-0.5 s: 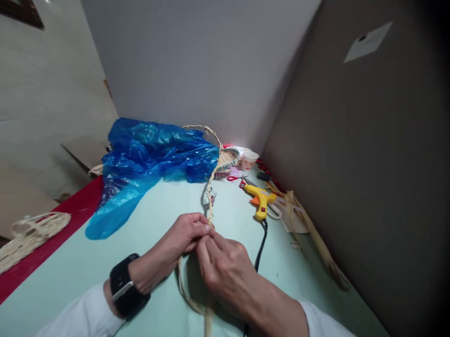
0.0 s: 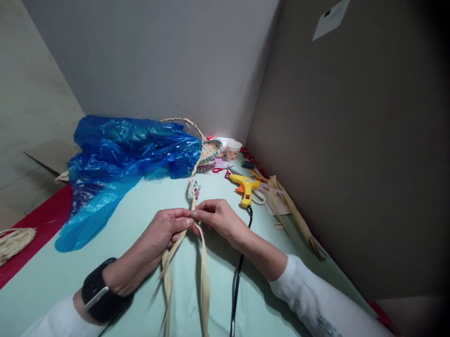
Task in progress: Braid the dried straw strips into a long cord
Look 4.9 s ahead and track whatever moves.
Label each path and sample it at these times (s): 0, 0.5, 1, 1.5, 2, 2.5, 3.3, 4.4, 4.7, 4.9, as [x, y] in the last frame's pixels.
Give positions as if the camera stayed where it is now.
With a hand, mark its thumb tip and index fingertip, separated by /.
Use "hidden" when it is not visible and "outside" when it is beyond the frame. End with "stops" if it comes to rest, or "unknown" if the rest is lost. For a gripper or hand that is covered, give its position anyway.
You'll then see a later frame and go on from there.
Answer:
braided straw cord with loose strips: [193, 210] [190, 206] [191, 209] [189, 214] [179, 210] [175, 204] [180, 197] [188, 191] [188, 203] [186, 207]
pink binder clip: [196, 193] [196, 193] [196, 193] [196, 193] [192, 194] [191, 193] [195, 187] [198, 183] [196, 191] [193, 195]
left hand: [197, 223]/[198, 225] [195, 224]/[192, 230] [199, 222]/[195, 233] [195, 223]/[191, 231] [181, 213]/[178, 191] [175, 210]/[180, 191] [177, 202]/[187, 185] [186, 196]/[192, 190] [190, 207]/[186, 211] [187, 215]/[185, 218]
right hand: [193, 212]/[195, 220] [194, 214]/[193, 216] [193, 212]/[192, 218] [200, 188]/[198, 182] [195, 187]/[196, 192] [190, 191]/[192, 192] [198, 186]/[199, 185] [202, 180]/[207, 179] [202, 185]/[208, 181] [201, 191]/[202, 194]

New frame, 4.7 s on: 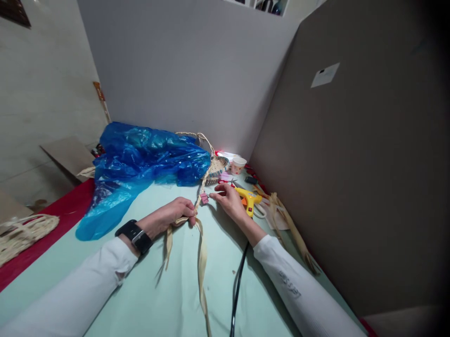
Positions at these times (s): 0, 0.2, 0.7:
right hand: [210, 193]/[215, 190] [209, 198]/[210, 201] [197, 223]/[199, 234]

